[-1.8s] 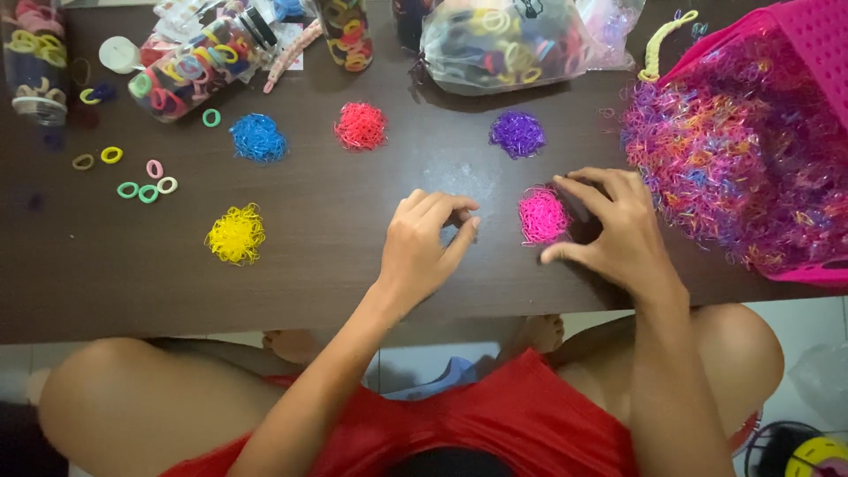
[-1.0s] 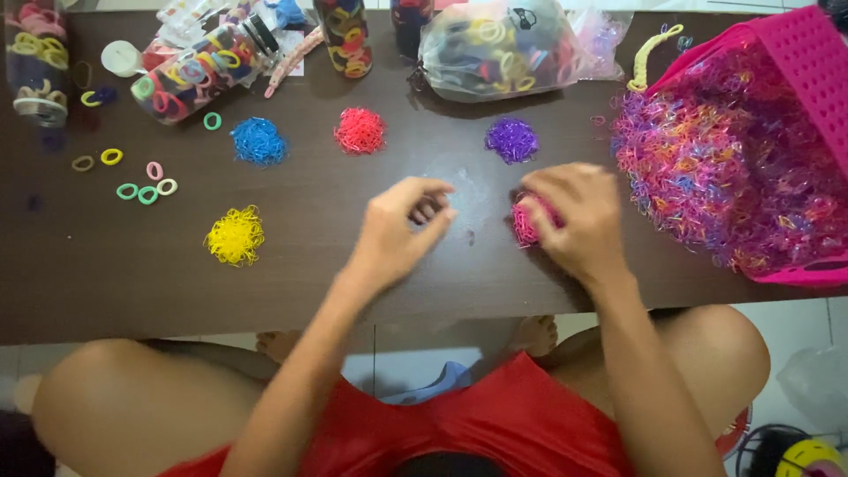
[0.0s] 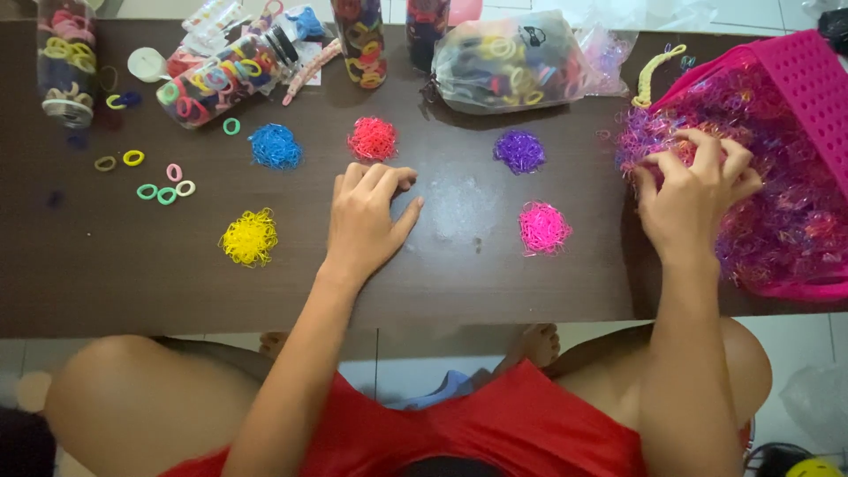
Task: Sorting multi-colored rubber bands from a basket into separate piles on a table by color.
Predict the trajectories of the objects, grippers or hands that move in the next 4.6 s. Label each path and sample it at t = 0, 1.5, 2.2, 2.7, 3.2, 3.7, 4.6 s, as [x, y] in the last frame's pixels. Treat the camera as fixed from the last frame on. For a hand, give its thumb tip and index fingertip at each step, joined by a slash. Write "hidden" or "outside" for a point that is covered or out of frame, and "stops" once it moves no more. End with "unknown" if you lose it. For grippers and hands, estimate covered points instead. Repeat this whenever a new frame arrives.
small yellow rubber band: hidden [642, 153] [501, 233] [311, 188] [241, 208] [249, 214] hidden
left hand: [414, 201]/[413, 178] [412, 199]/[410, 165] [375, 191]/[373, 173] [255, 204]/[253, 197] [229, 214]/[231, 210] [237, 218]/[233, 217] [273, 224]/[260, 205]
right hand: [635, 168]/[649, 164] [646, 156]/[643, 155] [578, 184]/[579, 173] [543, 210]/[542, 206] [547, 215]/[545, 208] stops

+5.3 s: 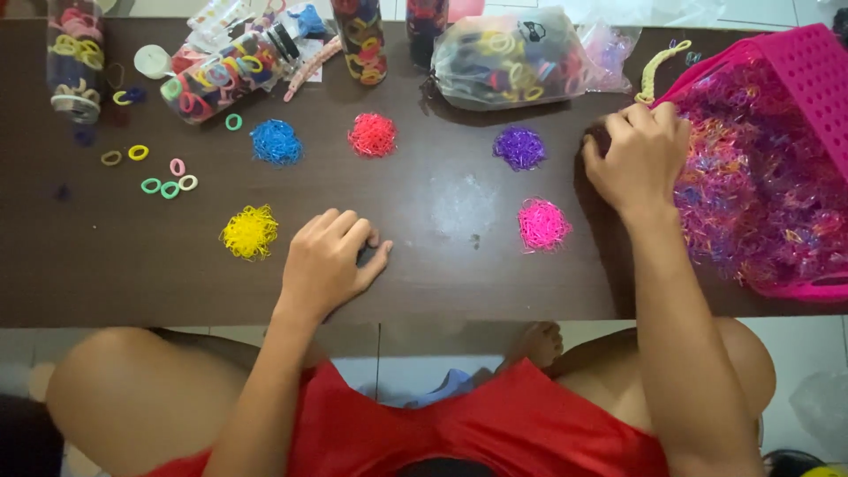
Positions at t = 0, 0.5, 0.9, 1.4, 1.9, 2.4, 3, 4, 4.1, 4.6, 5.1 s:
small blue rubber band: hidden hidden hidden [600, 129] [427, 268] [423, 266] [270, 138] hidden hidden hidden hidden
left hand: [380, 238]/[364, 246] [383, 238]/[367, 247] [384, 238]/[369, 246] [383, 240]/[377, 224] [420, 267]/[423, 263] [415, 264]/[421, 264] [272, 151]/[258, 134] [375, 205]/[370, 197] stops
right hand: [593, 132]/[608, 123] [596, 140]/[618, 126] [622, 133]/[633, 126] [604, 127]/[609, 123] [435, 268]/[432, 267] [431, 268]/[427, 264] [430, 273]/[425, 264] [447, 260]/[444, 256] [483, 229]/[484, 227] [611, 152]/[622, 140] [607, 142]/[601, 142]

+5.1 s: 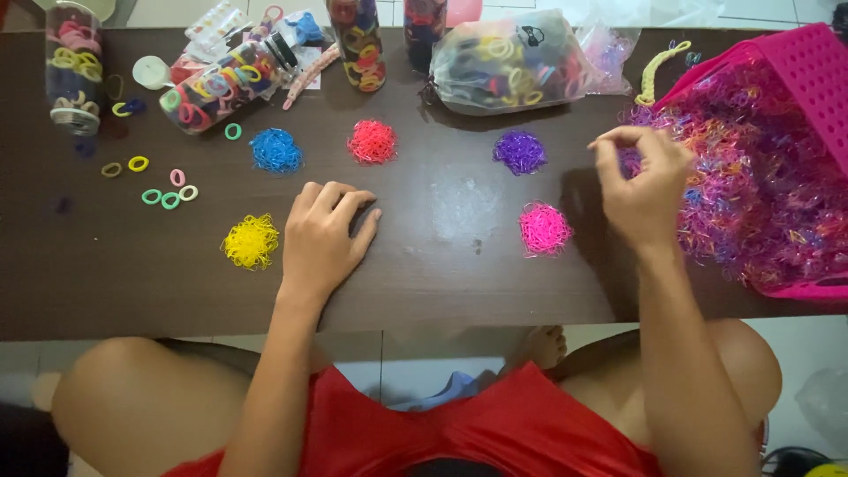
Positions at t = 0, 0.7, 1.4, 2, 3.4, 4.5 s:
small red rubber band: [592, 146] [424, 209] [347, 123] [364, 133] hidden hidden
left hand: [371, 210]/[368, 198] [419, 222]/[423, 208] [346, 124]/[345, 128] [370, 136]/[360, 128] [392, 160]/[367, 105] [390, 160]/[369, 108]
right hand: [607, 144]/[601, 144] [501, 209]/[501, 206] [500, 206]/[510, 194] [557, 175]/[554, 170] [670, 167]/[653, 155] [666, 141]/[663, 136]

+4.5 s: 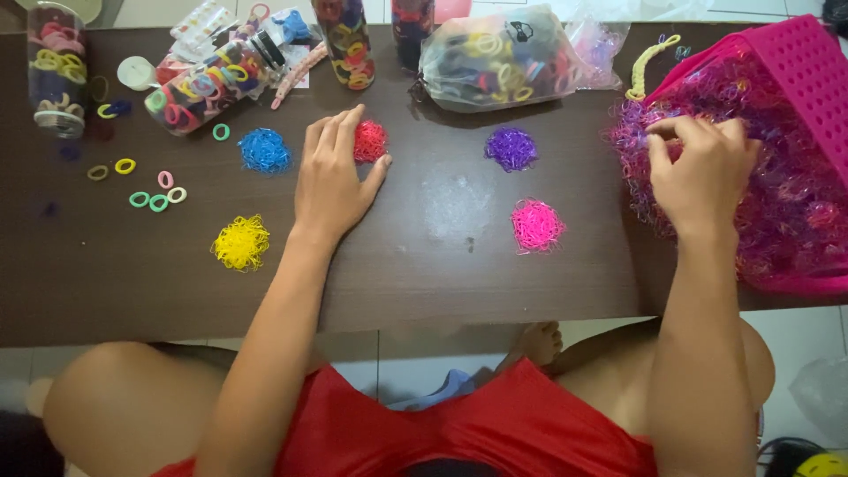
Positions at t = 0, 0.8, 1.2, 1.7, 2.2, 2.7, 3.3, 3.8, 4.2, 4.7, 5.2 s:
small pink rubber band: hidden hidden hidden hidden [610, 172] [579, 200] stops
right hand: [658, 136]/[655, 131] [682, 180]/[676, 170] [651, 204]/[643, 189] [644, 203]/[640, 186] [620, 175]/[622, 169] [623, 167]/[621, 157] [607, 167]/[615, 157] [611, 162]/[622, 156] [613, 162]/[616, 156] [589, 163]/[583, 157] [600, 175]/[599, 165]

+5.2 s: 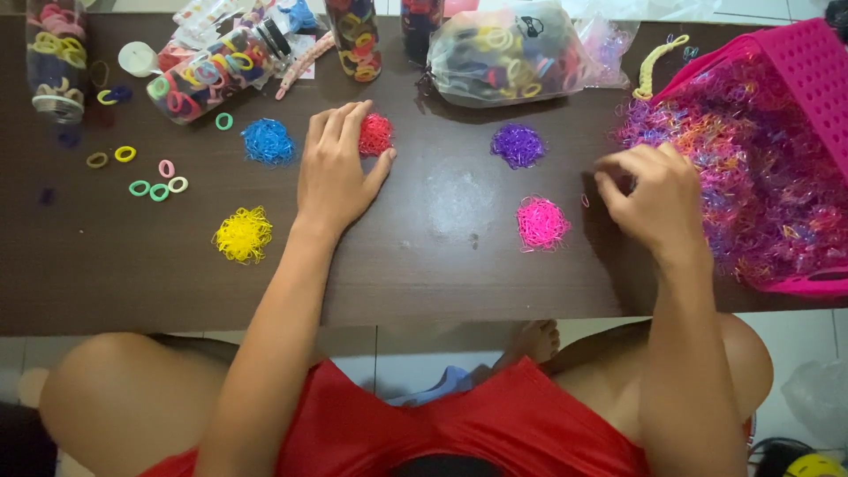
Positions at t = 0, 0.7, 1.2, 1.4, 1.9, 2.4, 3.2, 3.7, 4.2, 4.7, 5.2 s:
small purple rubber band: [595, 167] [563, 172] [553, 134] [533, 137] hidden hidden hidden hidden hidden hidden hidden
small yellow rubber band: hidden hidden hidden hidden hidden hidden hidden [604, 165] [496, 206] [269, 205] [277, 203]
left hand: [384, 149]/[366, 104] [386, 155]/[366, 106] [388, 155]/[369, 108] [387, 155]/[367, 107] [383, 150]/[365, 105] [383, 150]/[365, 104] [491, 202]/[506, 176] [481, 202]/[485, 179] [490, 205]/[489, 200] [257, 207]/[256, 203] [315, 179]/[307, 166]
right hand: [604, 176]/[603, 166] [572, 183]/[566, 175] [553, 142]/[556, 137] [535, 142]/[534, 142] [642, 181]/[639, 168] [653, 166]/[645, 156] [594, 172]/[598, 169] [607, 170]/[617, 166] [498, 205]/[501, 203] [592, 154]/[599, 136] [666, 152]/[656, 145]

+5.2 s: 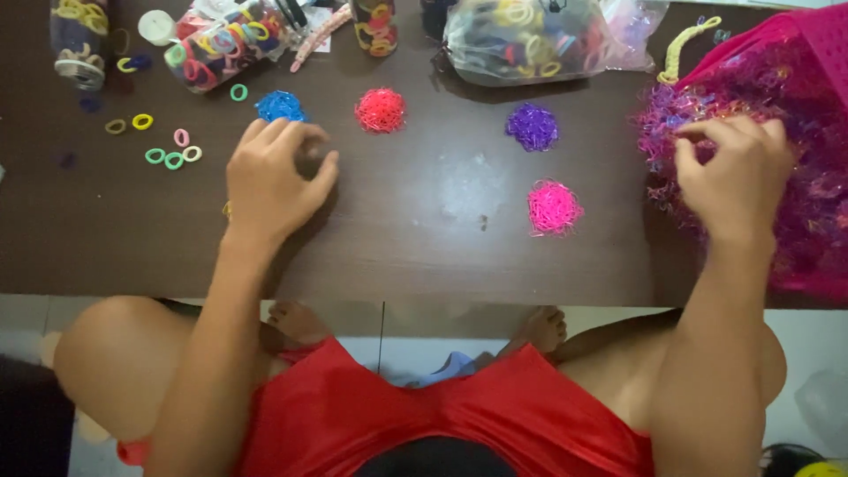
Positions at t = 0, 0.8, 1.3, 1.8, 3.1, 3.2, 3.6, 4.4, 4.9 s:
small yellow rubber band: [288, 178] [302, 176] [302, 176] [302, 176] [281, 176] [257, 177] [246, 186] hidden hidden
small yellow rubber band: hidden hidden [587, 158] [467, 171] hidden hidden hidden hidden hidden
left hand: [326, 156]/[319, 142] [413, 156]/[413, 141] [465, 183]/[466, 168] [459, 165]/[463, 173] [275, 174]/[266, 169] [243, 176]/[241, 172] [238, 192]/[242, 188] [378, 177]/[373, 162] [375, 172]/[375, 162]
right hand: [695, 142]/[684, 135] [646, 126]/[664, 127] [585, 159]/[592, 163] [524, 192]/[524, 181] [620, 152]/[628, 140] [620, 152]/[629, 140] [657, 137]/[661, 129] [672, 162]/[677, 148] [676, 161]/[675, 144]

